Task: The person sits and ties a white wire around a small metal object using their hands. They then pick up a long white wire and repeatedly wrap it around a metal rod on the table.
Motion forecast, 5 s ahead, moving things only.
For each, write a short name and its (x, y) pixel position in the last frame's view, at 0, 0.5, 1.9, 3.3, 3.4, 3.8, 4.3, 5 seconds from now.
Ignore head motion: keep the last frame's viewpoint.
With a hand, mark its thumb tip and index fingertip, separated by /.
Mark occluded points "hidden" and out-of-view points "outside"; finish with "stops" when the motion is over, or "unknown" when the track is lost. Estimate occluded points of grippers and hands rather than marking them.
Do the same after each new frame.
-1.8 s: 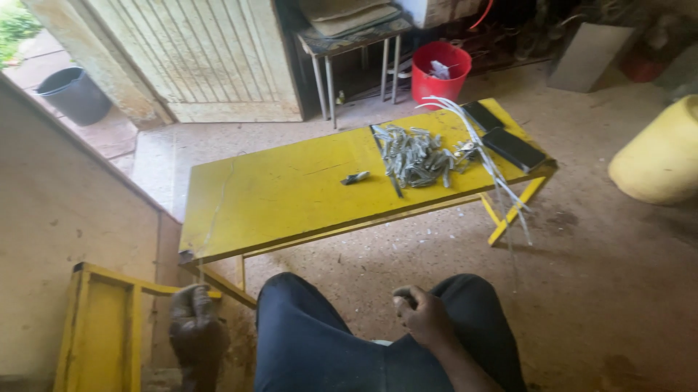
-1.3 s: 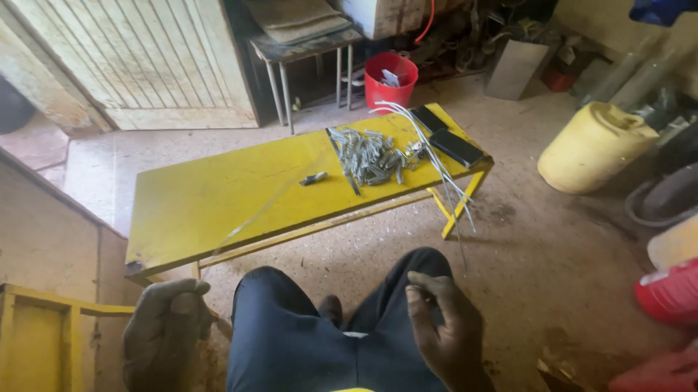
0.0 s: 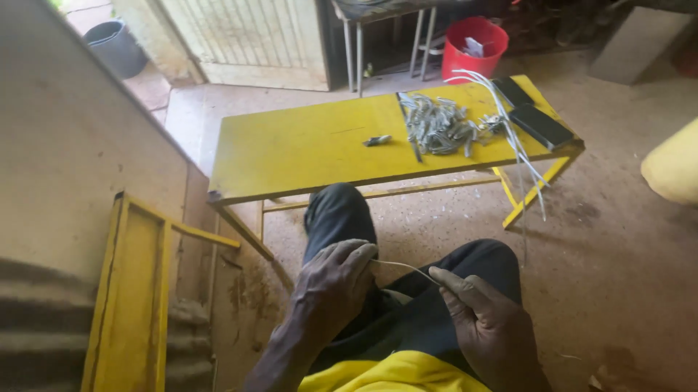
thin white wire: (412, 268) (379, 267) (375, 296) (379, 293) (378, 285) (389, 277) (386, 298) (376, 273)
left hand: (372, 264)/(375, 249) (349, 263)/(346, 241) (355, 274)/(376, 273) (344, 261)/(360, 262) (337, 262)/(355, 257) (350, 275)/(344, 245) (357, 307)/(370, 300) (348, 277)/(358, 272)
right hand: (443, 298)/(436, 270) (409, 305)/(399, 274) (389, 305)/(386, 321) (397, 298)/(386, 301) (395, 291)/(387, 296) (407, 291)/(408, 272) (397, 301)/(399, 286) (392, 297)/(382, 271)

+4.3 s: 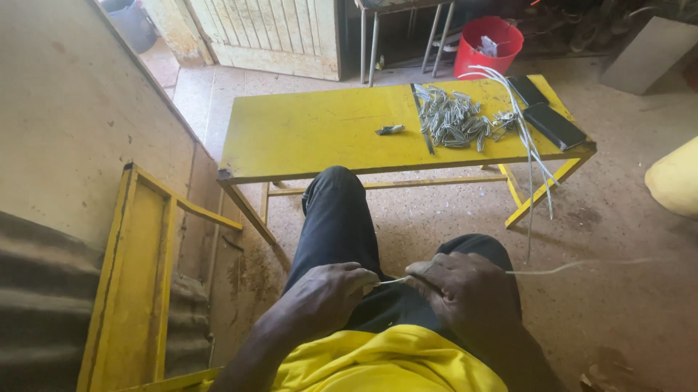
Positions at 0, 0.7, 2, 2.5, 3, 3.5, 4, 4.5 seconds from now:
thin white wire: (397, 281) (389, 256) (366, 257) (388, 265) (400, 256) (359, 256) (364, 252) (360, 266)
left hand: (369, 287)/(381, 282) (364, 255)/(372, 253) (357, 237)/(366, 234) (363, 266)/(371, 244) (362, 255)/(373, 252) (332, 222)/(349, 213) (340, 234)/(373, 219) (331, 226)/(352, 230)
right hand: (409, 283)/(412, 269) (406, 278)/(397, 252) (377, 283)/(371, 294) (409, 285)/(403, 272) (422, 257)/(433, 264) (373, 279)/(381, 315) (393, 272)/(406, 305) (380, 283)/(388, 314)

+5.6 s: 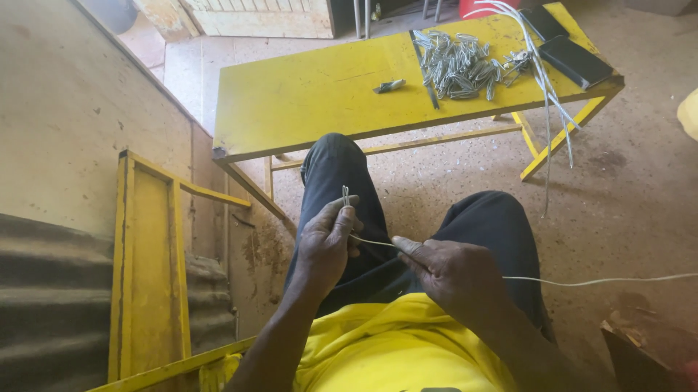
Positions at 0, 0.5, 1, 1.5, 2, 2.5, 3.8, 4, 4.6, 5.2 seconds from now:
thin white wire: (376, 243) (398, 247) (395, 246) (403, 258) (423, 282) (377, 247) (350, 235) (354, 238) (374, 247) (374, 252)
left hand: (348, 210)/(358, 200) (372, 249)/(391, 230) (380, 264)/(386, 241) (390, 274)/(384, 284) (392, 307)/(421, 326) (375, 263)/(405, 267) (318, 201)/(340, 199) (321, 199)/(342, 196) (343, 215)/(360, 206) (326, 203)/(342, 193)
right hand: (403, 263)/(398, 236) (419, 244)/(425, 228) (412, 236)/(422, 227) (412, 251)/(420, 236) (428, 272)/(442, 221) (397, 254)/(405, 282) (375, 270)/(371, 249) (378, 269)/(374, 249) (403, 254)/(408, 256) (395, 273)/(395, 260)

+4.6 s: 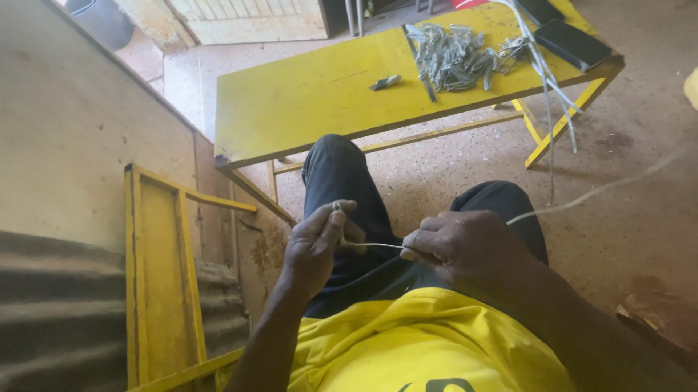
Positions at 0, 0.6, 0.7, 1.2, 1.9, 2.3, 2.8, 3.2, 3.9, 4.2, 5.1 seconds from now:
thin white wire: (376, 245) (377, 250) (376, 249) (354, 248) (379, 261) (397, 255) (401, 253) (397, 264) (358, 232) (363, 229) (336, 223)
left hand: (343, 215)/(360, 205) (326, 204)/(341, 193) (330, 204)/(345, 193) (322, 208)/(339, 199) (364, 232)/(374, 218) (385, 258)/(385, 223) (391, 267)/(390, 264) (393, 280)/(399, 293) (355, 234)/(375, 211) (359, 233)/(380, 208) (319, 200)/(334, 193)
right hand: (405, 250)/(410, 252) (399, 269)/(399, 257) (401, 270)/(403, 255) (391, 279)/(397, 271) (409, 259)/(420, 257) (417, 252)/(428, 245) (412, 243)/(418, 237) (411, 248)/(406, 250) (400, 240)/(394, 238) (393, 244)/(395, 256) (381, 265)/(376, 264)

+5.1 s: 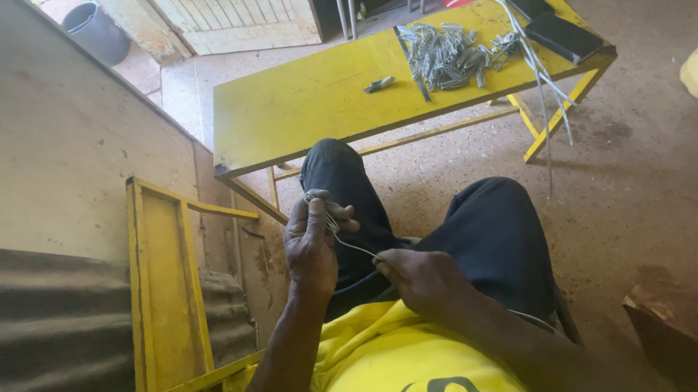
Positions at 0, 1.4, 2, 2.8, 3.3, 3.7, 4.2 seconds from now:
thin white wire: (333, 226) (380, 245) (399, 256) (405, 258) (399, 242) (400, 244) (355, 244)
left hand: (314, 204)/(329, 197) (373, 262)/(399, 246) (392, 269)/(407, 282) (399, 270)/(421, 270) (393, 249)/(401, 250) (389, 251)/(402, 255) (329, 225)/(388, 226)
right hand: (379, 266)/(375, 265) (412, 217)/(407, 218) (416, 235)/(411, 221) (418, 239)/(426, 223) (425, 234)/(431, 221) (433, 233)/(432, 227) (423, 249)/(402, 228)

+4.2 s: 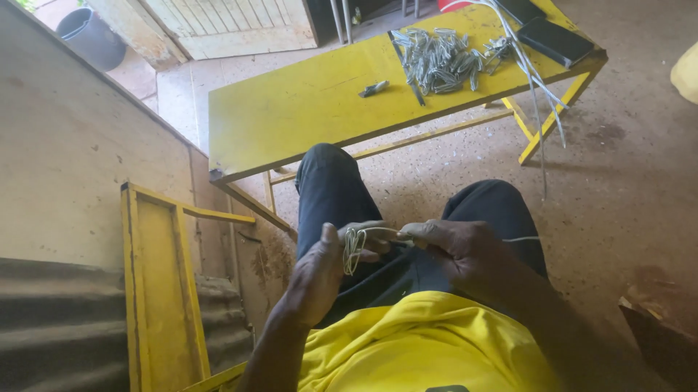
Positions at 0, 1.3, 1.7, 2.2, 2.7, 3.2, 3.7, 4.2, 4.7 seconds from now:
thin white wire: (353, 247) (355, 236) (336, 226) (381, 232) (391, 277) (372, 260) (368, 245) (358, 241) (336, 229)
left hand: (326, 228)/(386, 229) (347, 227)/(361, 223) (324, 214)/(338, 209) (386, 243)/(388, 236) (393, 288)/(390, 306) (369, 267)/(389, 271) (365, 237)/(369, 237) (346, 231)/(365, 233) (321, 215)/(342, 214)
right hand: (421, 252)/(400, 231) (385, 275)/(375, 265) (376, 272)/(360, 243) (401, 263)/(416, 259) (400, 263)/(406, 253) (400, 232)/(404, 243) (394, 260)/(403, 272) (379, 274)/(378, 272) (366, 279)/(358, 262)

